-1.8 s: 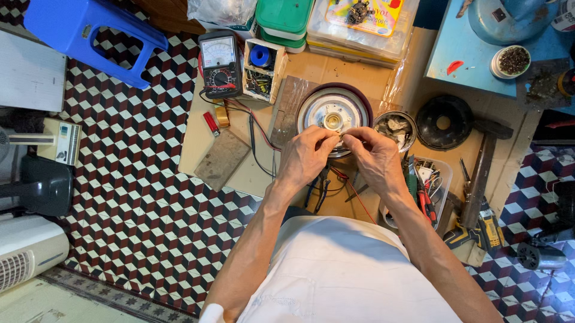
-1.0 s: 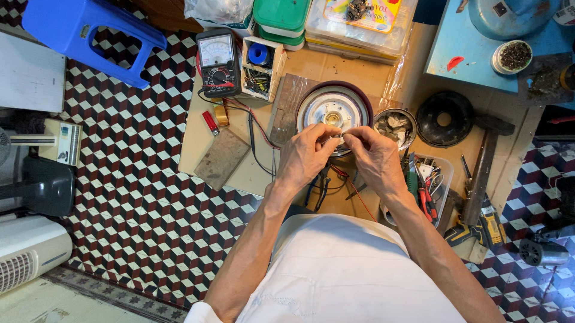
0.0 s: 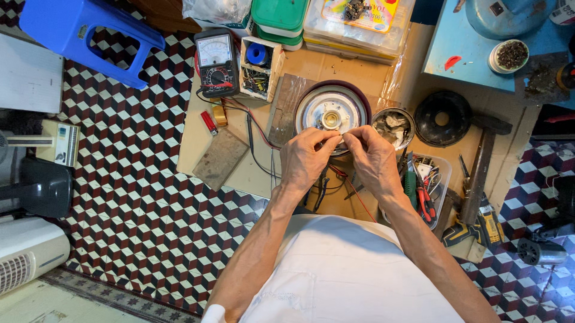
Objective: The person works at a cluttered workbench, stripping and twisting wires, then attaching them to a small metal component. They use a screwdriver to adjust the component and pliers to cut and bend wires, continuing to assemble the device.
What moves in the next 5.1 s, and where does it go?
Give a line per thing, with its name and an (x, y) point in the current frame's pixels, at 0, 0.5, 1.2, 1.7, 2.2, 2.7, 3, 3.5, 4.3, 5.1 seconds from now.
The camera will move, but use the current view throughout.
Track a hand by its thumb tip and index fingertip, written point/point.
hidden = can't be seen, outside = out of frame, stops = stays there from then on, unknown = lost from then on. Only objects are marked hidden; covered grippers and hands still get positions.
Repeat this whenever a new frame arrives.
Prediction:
upturned maroon electric kettle with exposed metal base: (332, 114) (332, 114) (332, 114) (332, 114) (332, 114) (332, 114) (332, 114) (332, 114) (332, 114) (314, 124)
length of gray wire: hidden hidden hidden hidden hidden hidden hidden (494, 197) (422, 258) (374, 123)
left hand: (338, 138)/(336, 132) (337, 142)/(337, 134) (337, 142)/(339, 134) (335, 145)/(336, 137) (330, 131)/(326, 125) (327, 135)/(325, 126) (325, 131)/(323, 128) (296, 132)/(293, 115) (330, 220)/(331, 215) (279, 107)/(289, 108)
right hand: (347, 137)/(347, 137) (350, 136)/(346, 142) (354, 134)/(350, 140) (351, 137)/(346, 143) (495, 175)/(491, 166) (427, 182)/(428, 186) (432, 184)/(433, 187) (515, 201)/(517, 203) (445, 242)/(432, 240) (361, 114)/(362, 117)

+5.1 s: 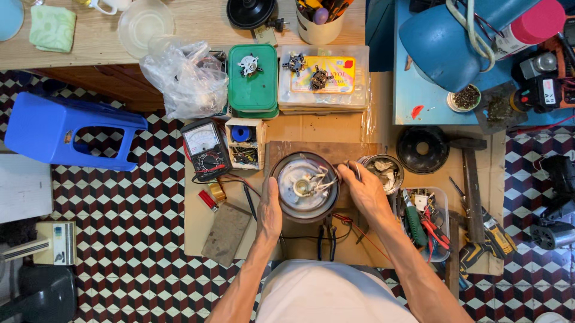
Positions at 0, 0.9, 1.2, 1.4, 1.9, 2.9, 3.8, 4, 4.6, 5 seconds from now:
upturned maroon electric kettle with exposed metal base: (305, 186) (325, 171) stops
length of gray wire: (357, 170) (429, 211) (376, 247) (356, 262) (344, 172) (392, 163) (380, 165) (378, 165) (385, 170) (389, 144)
left hand: (271, 181)/(277, 172) (370, 235)/(367, 207) (349, 252)/(346, 247) (344, 261)/(338, 251) (331, 182)/(329, 170) (378, 136)/(375, 128) (365, 141)/(366, 133) (365, 141)/(367, 135) (366, 140)/(366, 136) (368, 142)/(371, 134)
right hand: (343, 168)/(345, 166) (434, 202)/(431, 201) (406, 253)/(432, 234) (359, 272)/(361, 245) (343, 177)/(344, 164) (375, 146)/(375, 146) (383, 146)/(382, 129) (377, 143)/(371, 130) (379, 149)/(372, 137) (374, 141)/(370, 132)

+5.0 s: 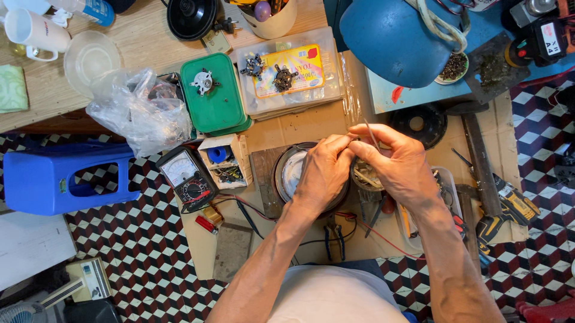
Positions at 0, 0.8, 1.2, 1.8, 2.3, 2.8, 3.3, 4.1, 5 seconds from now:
length of gray wire: (376, 145) (385, 154) (387, 167) (374, 178) (372, 178) (372, 178) (373, 179) (369, 173) (354, 150)
left hand: (352, 145)/(356, 133) (349, 148)/(349, 140) (344, 141)/(348, 138) (341, 141)/(349, 137) (343, 141)/(350, 139) (344, 141)/(347, 140) (346, 140)/(347, 140) (345, 143)/(343, 140) (345, 141)/(341, 139)
right hand: (357, 146)/(353, 134) (363, 131)/(363, 140) (384, 132)/(364, 131) (364, 153)/(356, 138) (361, 152)/(355, 137) (359, 150)/(354, 134) (360, 148)/(354, 134) (360, 149)/(356, 131) (353, 145)/(364, 124)

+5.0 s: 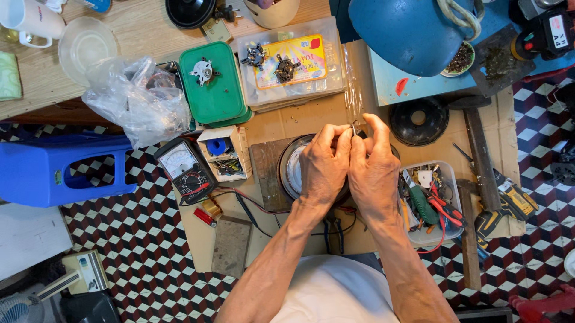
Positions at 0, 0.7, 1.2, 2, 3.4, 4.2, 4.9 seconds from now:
length of gray wire: (357, 144) (360, 161) (366, 142) (367, 138) (383, 141) (379, 151) (383, 150)
right hand: (356, 138)/(367, 117) (354, 138)/(352, 125) (355, 136)/(361, 125) (356, 131)/(361, 124) (362, 129)/(360, 125) (359, 127)/(355, 125) (359, 130)/(356, 128)

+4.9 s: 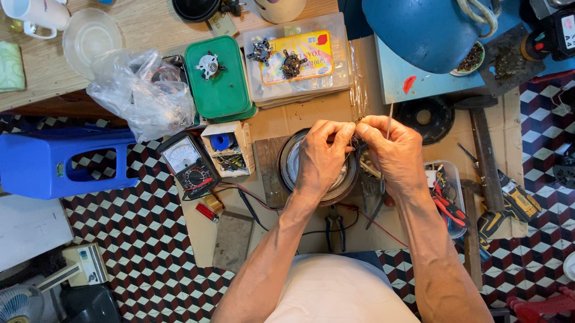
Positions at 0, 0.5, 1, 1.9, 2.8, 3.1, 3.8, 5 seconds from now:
length of gray wire: (386, 148) (388, 149) (389, 151) (355, 156) (352, 154) (347, 152) (362, 150) (360, 140)
left hand: (350, 126)/(351, 129) (353, 126)/(353, 128) (353, 129)/(353, 133) (338, 148)/(343, 136) (328, 142)/(342, 142) (330, 144)/(342, 142) (338, 151)/(344, 140) (347, 134)/(348, 135)
right hand: (363, 127)/(360, 125) (364, 128)/(361, 125) (368, 127)/(364, 129) (346, 146)/(351, 140) (340, 147)/(343, 138) (340, 150)/(341, 139) (353, 143)/(356, 141) (357, 142)/(359, 132)

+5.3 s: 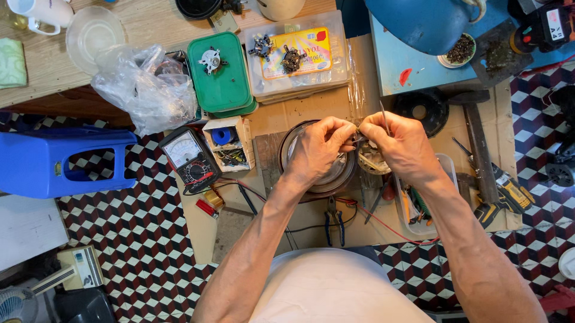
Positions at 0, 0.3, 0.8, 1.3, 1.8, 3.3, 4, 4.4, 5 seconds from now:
length of gray wire: (389, 135) (391, 161) (356, 142) (364, 130) (370, 152) (356, 175) (351, 163) (355, 189) (346, 163)
left hand: (352, 126)/(354, 128) (350, 128)/(354, 130) (325, 133)/(332, 135) (334, 139)/(338, 133) (332, 142)/(340, 148) (339, 151)/(345, 146) (337, 148)/(344, 144) (332, 149)/(340, 148) (335, 151)/(341, 152)
right hand: (366, 126)/(362, 133) (366, 127)/(368, 137) (360, 139)/(362, 123) (348, 136)/(347, 130) (371, 152)/(368, 126) (354, 173)/(350, 153) (351, 171)/(351, 148) (352, 165)/(341, 161) (348, 171)/(346, 161)

